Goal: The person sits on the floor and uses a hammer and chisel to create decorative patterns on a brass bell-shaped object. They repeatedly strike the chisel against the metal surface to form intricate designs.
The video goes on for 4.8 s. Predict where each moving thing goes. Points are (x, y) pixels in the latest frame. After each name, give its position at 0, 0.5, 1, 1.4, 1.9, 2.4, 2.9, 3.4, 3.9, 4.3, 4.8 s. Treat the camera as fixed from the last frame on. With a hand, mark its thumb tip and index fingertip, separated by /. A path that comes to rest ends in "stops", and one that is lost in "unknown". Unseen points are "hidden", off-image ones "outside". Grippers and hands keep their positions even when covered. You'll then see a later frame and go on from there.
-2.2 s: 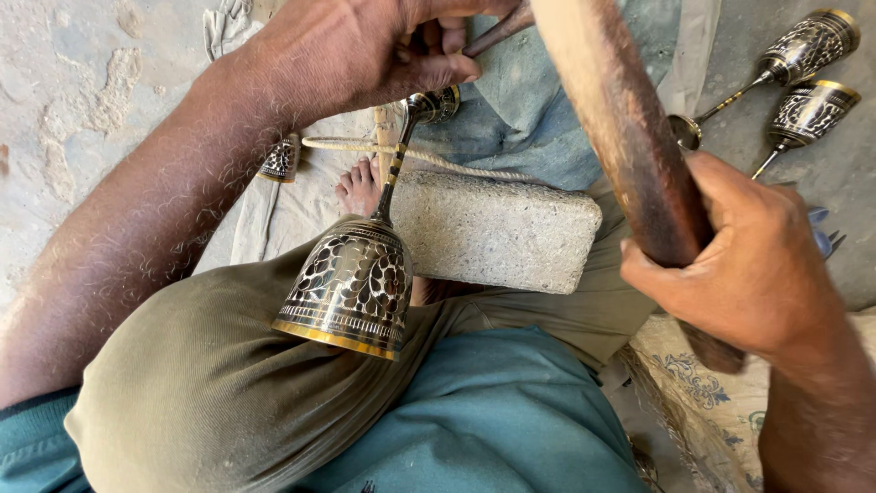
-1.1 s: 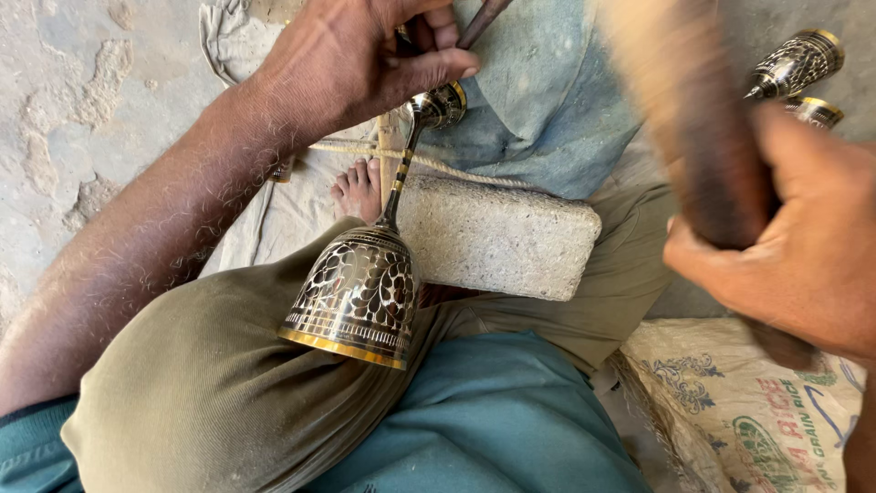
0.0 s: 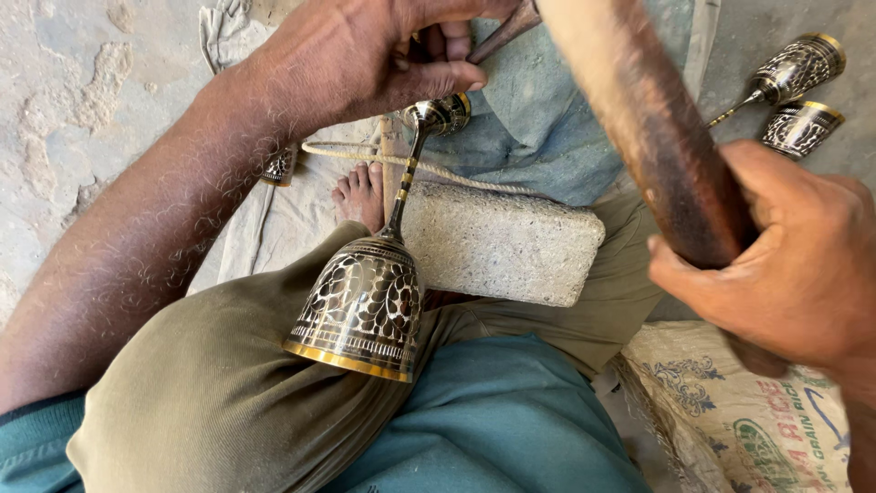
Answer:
small steel chisel: (498, 37) (494, 29) (468, 6) (460, 14) (474, 18) (484, 15) (486, 26) (487, 34) (544, 78) (553, 102) (553, 98)
wooden mallet stick: (661, 153) (714, 151) (785, 54) (728, 50) (787, 58) (719, 70) (715, 75) (827, 103) (778, 256) (635, 240) (627, 224)
left hand: (473, 88)/(514, 6) (470, 80)/(459, 34) (458, 66)/(453, 8) (459, 70)/(448, 19) (466, 71)/(439, 47) (464, 74)/(440, 48) (466, 83)/(466, 34) (468, 89)/(447, 59) (514, 119)/(556, 59) (525, 122)/(562, 86) (527, 124)/(567, 74)
right hand: (656, 249)/(684, 200) (662, 244)/(695, 195) (772, 124)/(793, 65) (727, 109)/(745, 9) (741, 123)/(749, 46) (733, 144)/(764, 52) (715, 133)/(750, 64) (735, 143)/(744, 111) (666, 221)/(776, 204) (570, 326)/(605, 283) (589, 302)/(623, 268)

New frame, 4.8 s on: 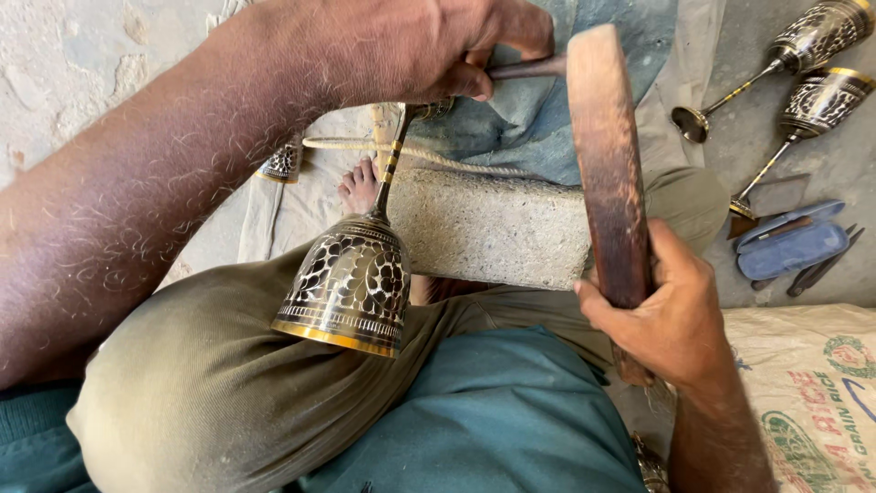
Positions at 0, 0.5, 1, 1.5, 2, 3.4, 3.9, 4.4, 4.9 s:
small steel chisel: (523, 70) (513, 66) (512, 43) (500, 33) (490, 33) outside outside outside (442, 7)
wooden mallet stick: (615, 199) (699, 176) (630, 175) (659, 150) (690, 129) (703, 92) (836, 51) outside (772, 21)
left hand: (498, 97)/(534, 45) (493, 92)/(537, 48) (484, 88)/(519, 25) (462, 79)/(459, 44) (458, 73)/(491, 19) (439, 53)/(418, 29) (437, 34)/(421, 15) (434, 65)/(440, 12) (435, 67)/(441, 6)
right hand: (580, 281)/(613, 243) (584, 271)/(623, 230) (604, 260)/(636, 221) (617, 238)/(650, 199) (621, 229)/(660, 187) (663, 208)/(693, 154) (681, 185)/(746, 121) (740, 106)/(779, 9) (786, 120)/(812, 90)

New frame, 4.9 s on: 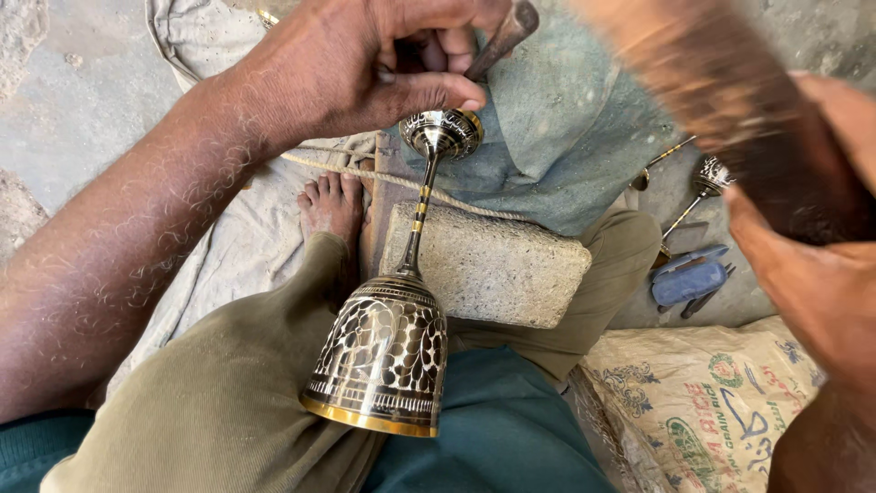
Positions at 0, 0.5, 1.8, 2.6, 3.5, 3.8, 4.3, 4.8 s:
engraved black and brass goblet: (387, 327) (387, 327) (383, 331) (398, 341) (370, 349) stops
small steel chisel: (495, 47) (419, 38) (390, 211) (314, 128) (472, 70) (552, 93) (561, 105) (563, 127)
wooden mallet stick: (746, 123) (831, 196) (550, 387) (550, 387) (550, 387) (624, 364) (761, 323) (700, 269)
left hand: (474, 108)/(492, 43) (428, 98)/(403, 68) (409, 241)/(442, 236) (343, 189)/(358, 137) (473, 150)/(464, 103) (501, 135)/(562, 81) (516, 145)/(578, 89) (525, 165)/(589, 107)
right hand: (745, 212)/(768, 192) (745, 227)/(794, 176) (425, 374)/(377, 293) (434, 419)/(384, 292) (572, 322)/(591, 280) (512, 316)/(510, 262) (629, 345)/(686, 306) (600, 326)/(646, 289)

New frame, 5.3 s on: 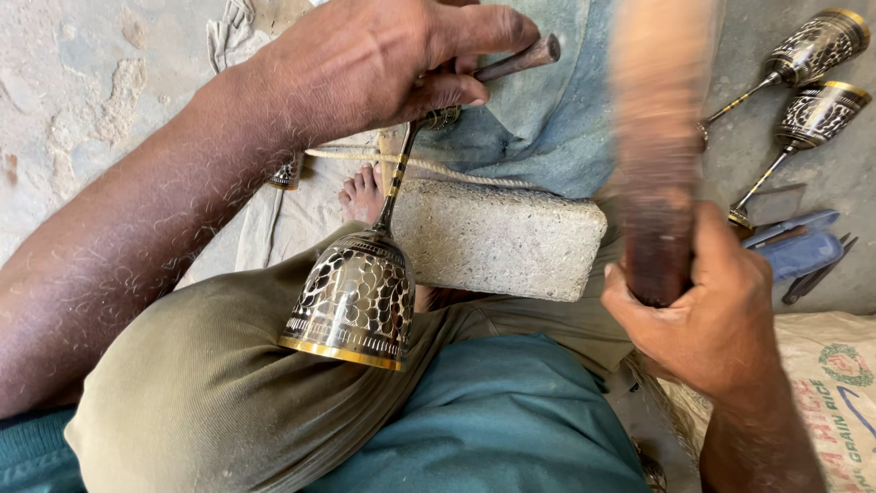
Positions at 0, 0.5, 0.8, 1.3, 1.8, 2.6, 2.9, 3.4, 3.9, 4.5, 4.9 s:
small steel chisel: (515, 62) (510, 76) (512, 77) (510, 84) (505, 86) (465, 49) (477, 52) (479, 55) (482, 56) (481, 63) (478, 49)
wooden mallet stick: (660, 185) (617, 192) (684, 178) (612, 197) (658, 178) (736, 156) (643, 162) (624, 151) (674, 149) (680, 155) (731, 201)
left hand: (483, 104)/(518, 38) (485, 115)/(539, 50) (482, 117)/(538, 50) (480, 116)/(533, 56) (471, 111)/(534, 57) (455, 99)/(453, 39) (451, 100)/(478, 29) (452, 97)/(487, 25) (453, 105)/(495, 33) (457, 102)/(501, 34) (448, 93)/(487, 17)
right hand: (603, 268)/(641, 235) (591, 266)/(630, 223) (590, 269)/(626, 231) (582, 273)/(616, 234) (588, 267)/(624, 224) (639, 248)/(680, 197) (619, 253)/(662, 184) (598, 239)/(643, 196) (593, 250)/(631, 200) (603, 262)/(644, 211) (613, 273)/(670, 223)

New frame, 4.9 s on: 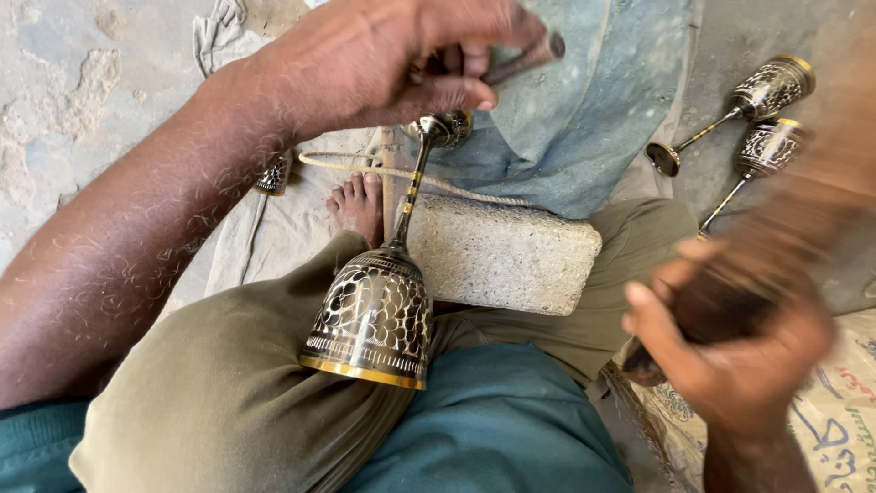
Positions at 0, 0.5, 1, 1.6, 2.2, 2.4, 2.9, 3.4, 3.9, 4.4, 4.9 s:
small steel chisel: (519, 63) (427, 7) outside (440, 11) (451, 4) (452, 5) (451, 23) outside (491, 16) (496, 28) (500, 29)
wooden mallet stick: (773, 233) (740, 76) outside (649, 18) (731, 30) (755, 17) (656, 51) (742, 89) (667, 100) (663, 95) (718, 109)
left hand: (483, 103)/(531, 33) (436, 61)/(414, 31) (439, 61)/outside (446, 66)/outside (445, 70)/outside (447, 70)/outside (450, 70)/(455, 6) (463, 65)/(440, 17) (480, 75)/outside (482, 78)/outside (474, 78)/(503, 7)
right hand: (635, 287)/(693, 243) (708, 175)/(751, 89) (760, 73)/outside (707, 68)/outside (721, 87)/outside (687, 74)/outside (720, 89)/outside (699, 162)/(741, 81) (680, 185)/(720, 30) (672, 178)/(744, 22) (667, 172)/(782, 17)

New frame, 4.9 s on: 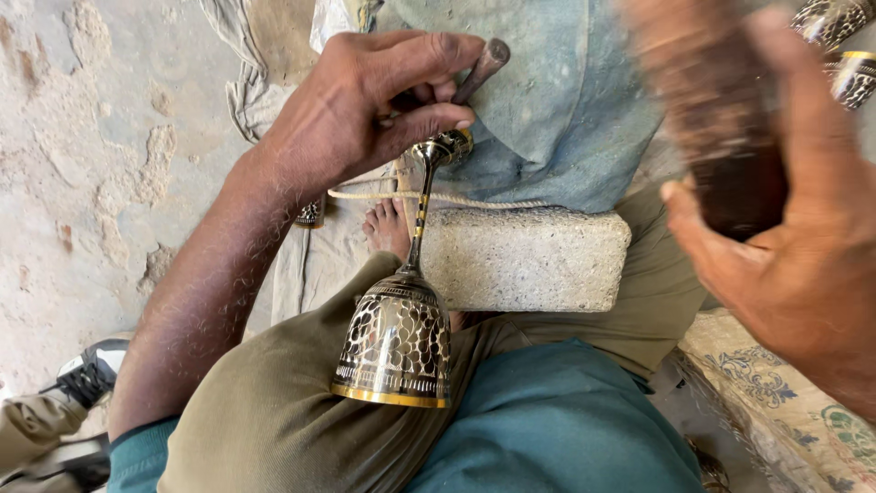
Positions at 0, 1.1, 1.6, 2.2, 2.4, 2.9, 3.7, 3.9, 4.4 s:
small steel chisel: (478, 74) (489, 81) (453, 35) (459, 63) (461, 58) (458, 65) (457, 61) (528, 94) (537, 101)
wooden mallet stick: (712, 123) (737, 128) (822, 115) (655, 100) (679, 75) (643, 104) (779, 134) outside (789, 206)
left hand: (461, 122)/(476, 55) (471, 127)/(492, 53) (456, 105)/(448, 23) (454, 116)/(454, 38) (456, 120)/(459, 38) (455, 123)/(466, 43) (471, 120)/(490, 57) (511, 123)/(556, 60) (505, 138)/(561, 80)
right hand: (674, 184)/(756, 33) (668, 210)/(723, 75) (710, 181)/(725, 84) (697, 184)/(713, 39) (700, 187)/(708, 57) (665, 167)/(697, 51) (653, 237)/(724, 183) (638, 238)/(698, 229) (641, 264)/(697, 228)

